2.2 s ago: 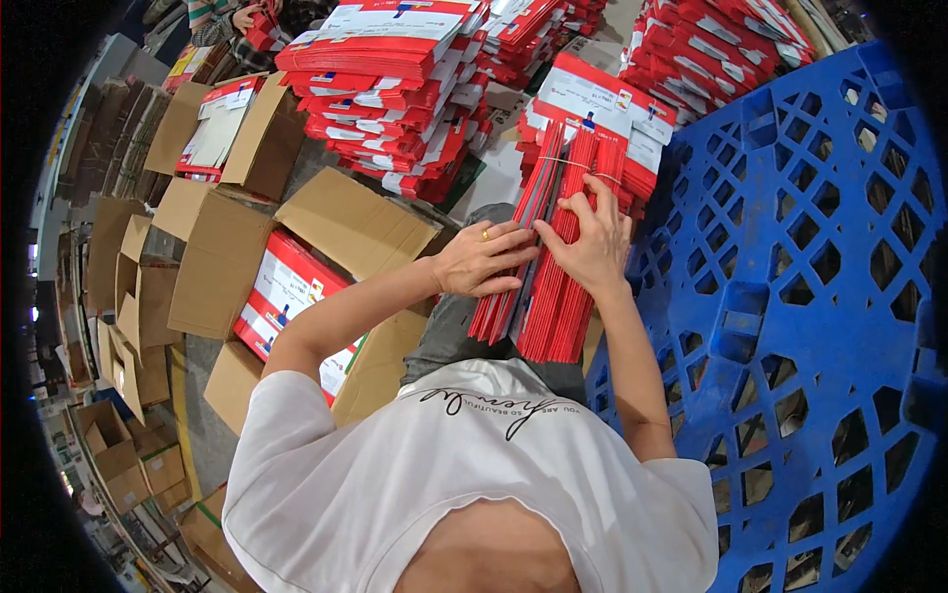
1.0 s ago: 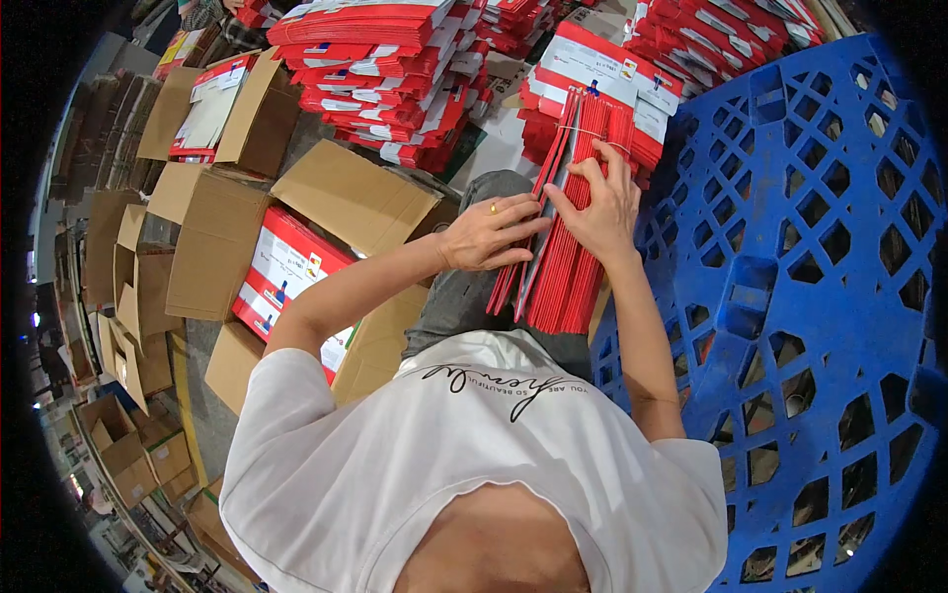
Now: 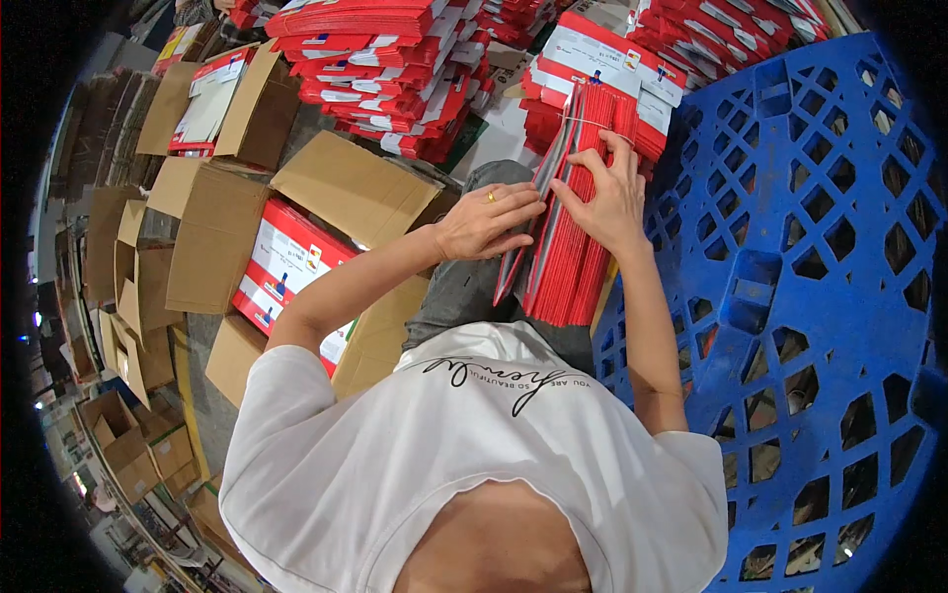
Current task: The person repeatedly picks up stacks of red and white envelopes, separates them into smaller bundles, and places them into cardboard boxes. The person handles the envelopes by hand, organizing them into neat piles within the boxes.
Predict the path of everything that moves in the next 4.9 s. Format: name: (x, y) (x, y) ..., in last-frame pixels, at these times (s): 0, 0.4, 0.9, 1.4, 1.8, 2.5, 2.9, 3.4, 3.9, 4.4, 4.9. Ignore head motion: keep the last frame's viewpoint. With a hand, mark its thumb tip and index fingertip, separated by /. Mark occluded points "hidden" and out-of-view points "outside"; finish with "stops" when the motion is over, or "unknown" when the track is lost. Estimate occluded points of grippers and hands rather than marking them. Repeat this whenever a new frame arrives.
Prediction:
banded bundle of red and white flat cartons: (551, 200) (516, 198) (471, 202) (424, 323) (423, 312) (278, 251) (234, 326) (293, 304) (293, 300) (293, 282) (288, 259)
banded bundle of red and white flat cartons: (595, 215) (579, 213) (579, 207) (432, 200) (428, 197) (267, 74) (232, 205) (327, 244) (290, 226) hidden hidden
banded bundle of red and white flat cartons: (607, 62) (607, 62) (607, 62) (607, 62) (607, 62) (607, 62) (607, 62) (607, 62) (607, 62) (607, 62) (603, 81)
left hand: (529, 246)/(543, 200) (540, 236)/(517, 152) (482, 214)/(456, 176) (351, 253)/(366, 230) (362, 239)/(373, 224) (267, 337)/(245, 339) (297, 355)/(285, 361) (359, 302)/(346, 284) (313, 282)/(293, 260) (278, 274)/(254, 261) (511, 126)/(507, 117)
right hand: (563, 182)/(575, 154) (609, 200)/(563, 173) (610, 184)/(579, 158) (519, 176)/(522, 163) (502, 185)/(514, 163) (365, 77)/(358, 43) (202, 173)/(205, 185) (282, 242)/(246, 245) (369, 298)/(342, 292) (349, 296)/(327, 281) (645, 109)/(646, 106)

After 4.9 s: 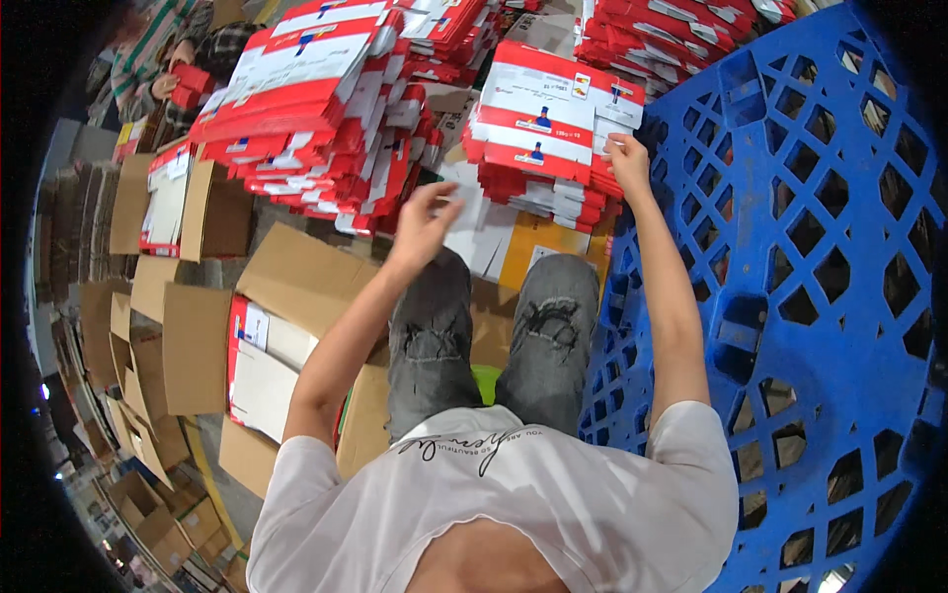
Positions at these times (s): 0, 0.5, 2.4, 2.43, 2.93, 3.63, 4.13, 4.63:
banded bundle of red and white flat cartons: (555, 116) (544, 123) (384, 303) (377, 305) (382, 306) (371, 279) (452, 267) (451, 262)
banded bundle of red and white flat cartons: hidden hidden (550, 115) (550, 115) (556, 116) (672, 185) (497, 272) (497, 261)
left hand: (457, 202)/(453, 188) (448, 151)/(452, 157) (318, 346)/(300, 319) (320, 349)/(302, 325) (329, 341)/(326, 321) (344, 313)/(332, 282) (481, 290)/(448, 275) (477, 283)/(432, 260)
right hand: (604, 141)/(605, 135) (566, 117)/(582, 126) (552, 149)/(543, 104) (548, 168)/(535, 119) (563, 165)/(535, 133) (678, 160)/(716, 68) (485, 287)/(512, 223) (479, 276)/(515, 209)

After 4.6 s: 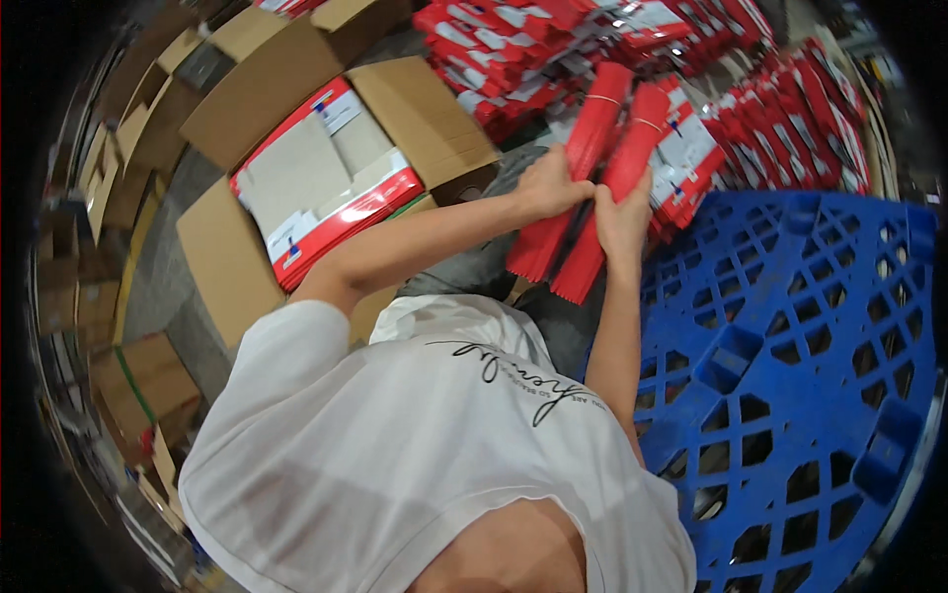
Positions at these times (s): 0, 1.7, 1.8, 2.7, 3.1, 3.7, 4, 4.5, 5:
banded bundle of red and white flat cartons: (570, 170) (582, 159) (582, 159) (586, 160) (586, 162) (596, 168) stops
banded bundle of red and white flat cartons: (612, 190) (615, 188) (615, 187) (623, 192) (625, 197) (630, 202) (630, 203) (632, 204) (633, 212)
left hand: (593, 191)/(560, 158) (578, 232)/(610, 209) (579, 232)/(612, 208) (581, 234)/(616, 209) (581, 232)/(620, 208) (594, 235)/(629, 208) (590, 230)/(618, 211) (589, 225)/(626, 208) (596, 234)/(626, 214)
right hand: (602, 186)/(650, 165) (629, 183)/(642, 187) (627, 183)/(642, 187) (638, 189)/(652, 185) (646, 198)/(661, 172) (635, 185)/(657, 186) (650, 203)/(666, 187) (645, 197)/(658, 184) (640, 189)/(654, 184)

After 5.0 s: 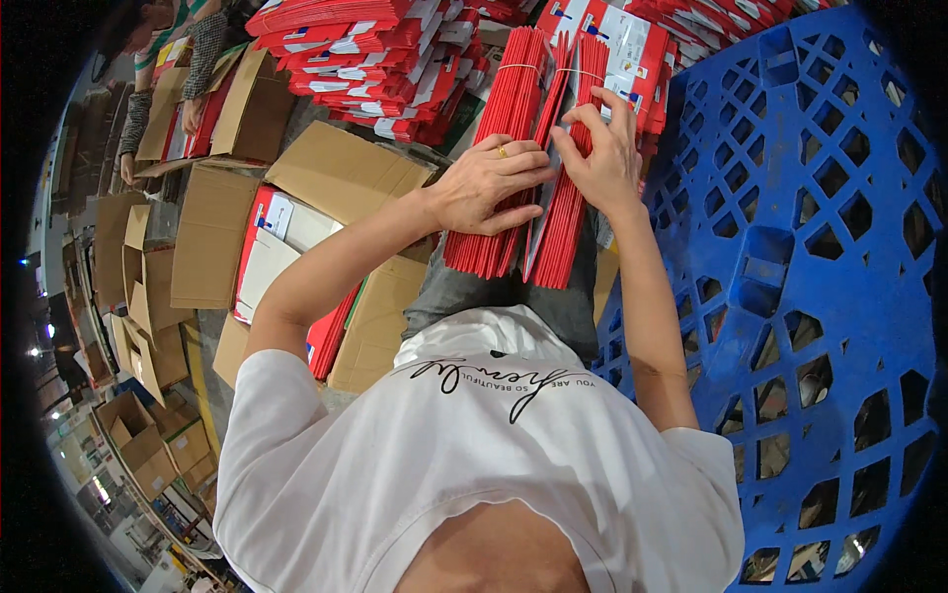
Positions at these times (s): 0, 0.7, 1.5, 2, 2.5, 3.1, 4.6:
banded bundle of red and white flat cartons: (499, 148) (504, 150) (503, 148) (511, 152) (511, 151) (513, 156) (529, 160)
banded bundle of red and white flat cartons: (566, 163) (573, 166) (576, 163) (571, 163) (580, 166) (584, 170) (591, 173)
left hand: (533, 214)/(553, 174) (528, 210)/(556, 169) (527, 208)/(555, 175) (526, 212)/(540, 176) (516, 210)/(539, 175) (517, 211)/(535, 171) (518, 206)/(532, 172)
right hand: (558, 135)/(572, 120) (563, 137)/(573, 119) (568, 135)/(579, 117) (544, 127)/(561, 117) (568, 134)/(554, 106) (559, 130)/(562, 98) (569, 135)/(573, 88)

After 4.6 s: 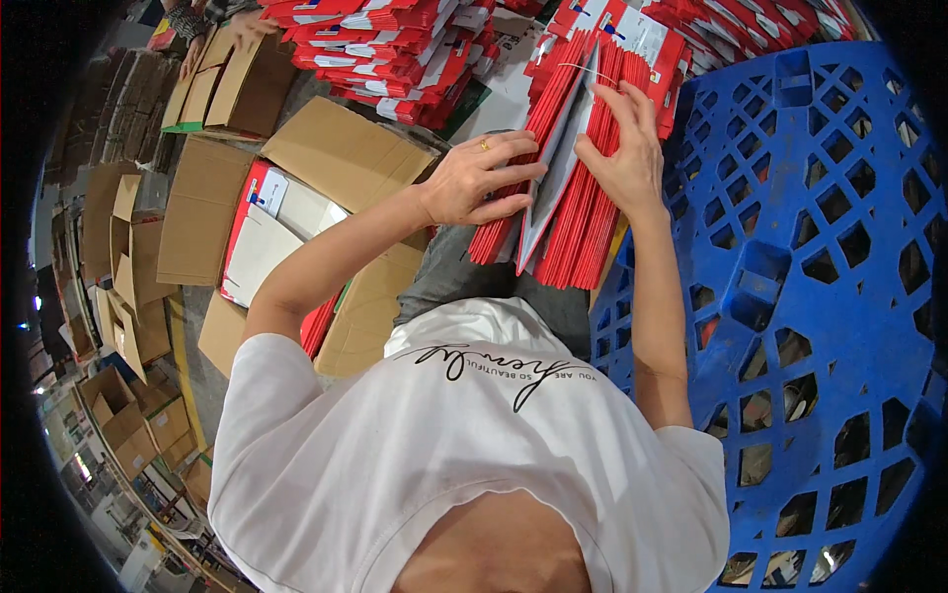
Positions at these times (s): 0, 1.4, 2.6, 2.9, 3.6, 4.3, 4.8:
banded bundle of red and white flat cartons: (541, 156) (545, 165) (487, 150) (474, 149) (398, 296) (390, 295) (310, 314)
banded bundle of red and white flat cartons: (601, 175) (606, 175) (561, 158) (557, 158) (401, 180) (368, 176) (274, 247)
left hand: (525, 201)/(543, 168) (523, 196)/(541, 162) (509, 173)/(474, 100) (480, 159)/(471, 127) (319, 233)/(350, 215) (319, 234)/(329, 228) (258, 291)/(269, 288)
right hand: (583, 134)/(592, 87) (582, 132)/(584, 94) (593, 148)/(526, 129) (580, 146)/(544, 134) (482, 155)/(483, 144) (444, 141)/(449, 136) (293, 196)/(309, 182)

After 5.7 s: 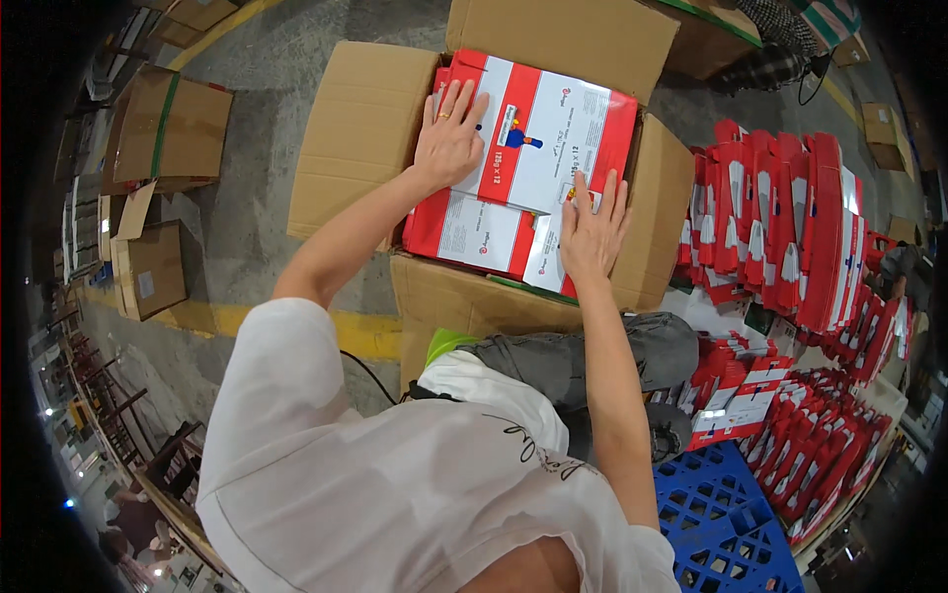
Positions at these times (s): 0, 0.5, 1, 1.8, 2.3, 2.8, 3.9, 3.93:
banded bundle of red and white flat cartons: (536, 151) (536, 158) (539, 175) (542, 210) (538, 175) (531, 124) (541, 136) (541, 136)
brown cardboard box with green tape: (507, 181) (507, 181) (507, 181) (498, 253) (506, 222) (501, 182) (509, 183) (510, 184)
left hand: (480, 133)/(476, 91) (488, 144)/(478, 102) (490, 137)/(471, 90) (488, 126)/(469, 80) (495, 132)/(474, 85) (489, 144)/(477, 99) (516, 76)/(528, 63) (514, 102)/(523, 89)
right hand: (567, 206)/(580, 175) (553, 206)/(567, 178) (627, 301)/(644, 289) (574, 328)/(571, 330) (624, 303)/(606, 298) (522, 220)/(535, 176) stops

